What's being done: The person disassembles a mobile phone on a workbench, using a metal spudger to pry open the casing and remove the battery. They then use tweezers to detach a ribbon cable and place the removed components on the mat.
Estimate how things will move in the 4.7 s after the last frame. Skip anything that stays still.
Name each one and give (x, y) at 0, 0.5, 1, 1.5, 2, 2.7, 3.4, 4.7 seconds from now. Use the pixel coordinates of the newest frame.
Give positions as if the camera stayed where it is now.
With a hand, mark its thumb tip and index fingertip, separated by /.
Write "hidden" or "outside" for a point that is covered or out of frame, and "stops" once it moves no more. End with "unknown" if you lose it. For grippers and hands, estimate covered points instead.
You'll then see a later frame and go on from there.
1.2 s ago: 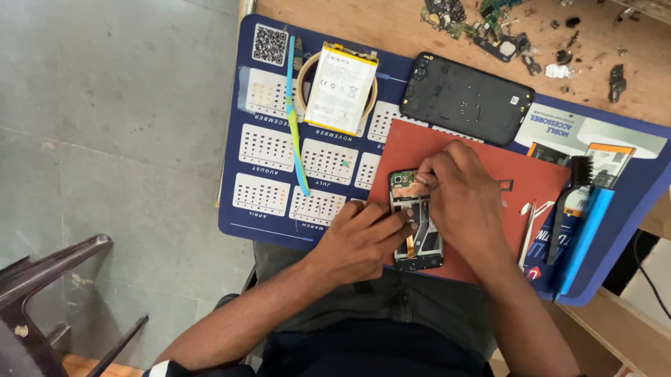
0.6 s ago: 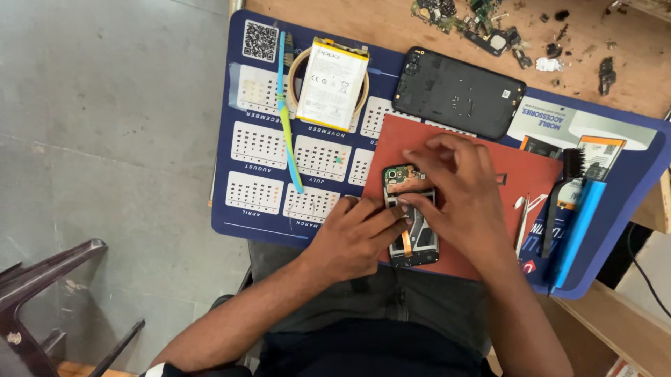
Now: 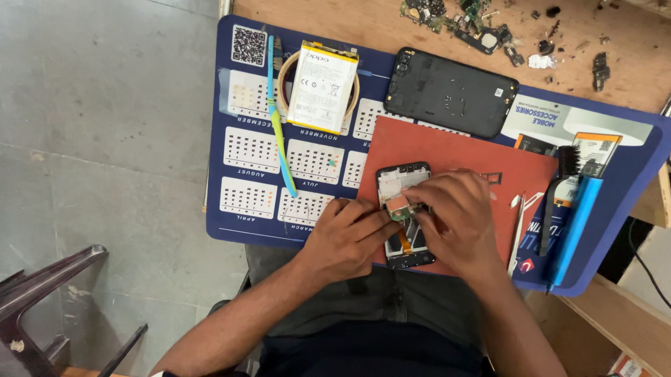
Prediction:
opened phone chassis: (408, 217) (407, 215) (405, 217) (403, 216) (403, 216) (402, 217) (400, 204) (419, 209)
green and copper phone motherboard: (399, 207) (417, 206) (418, 166) (428, 190) (468, 160) (495, 107) stops
left hand: (376, 240)/(398, 222) (377, 234)/(397, 220) (369, 239)/(396, 223) (365, 238)/(395, 224) (364, 238)/(393, 223) (364, 239)/(394, 223) (351, 221)/(386, 203) (428, 240)/(386, 135)
right hand: (416, 211)/(413, 201) (433, 208)/(426, 201) (420, 177)/(421, 151) (434, 192)/(436, 196) (464, 164)/(479, 155) (492, 116)/(531, 75) (391, 253)/(438, 211) (435, 260)/(442, 205)

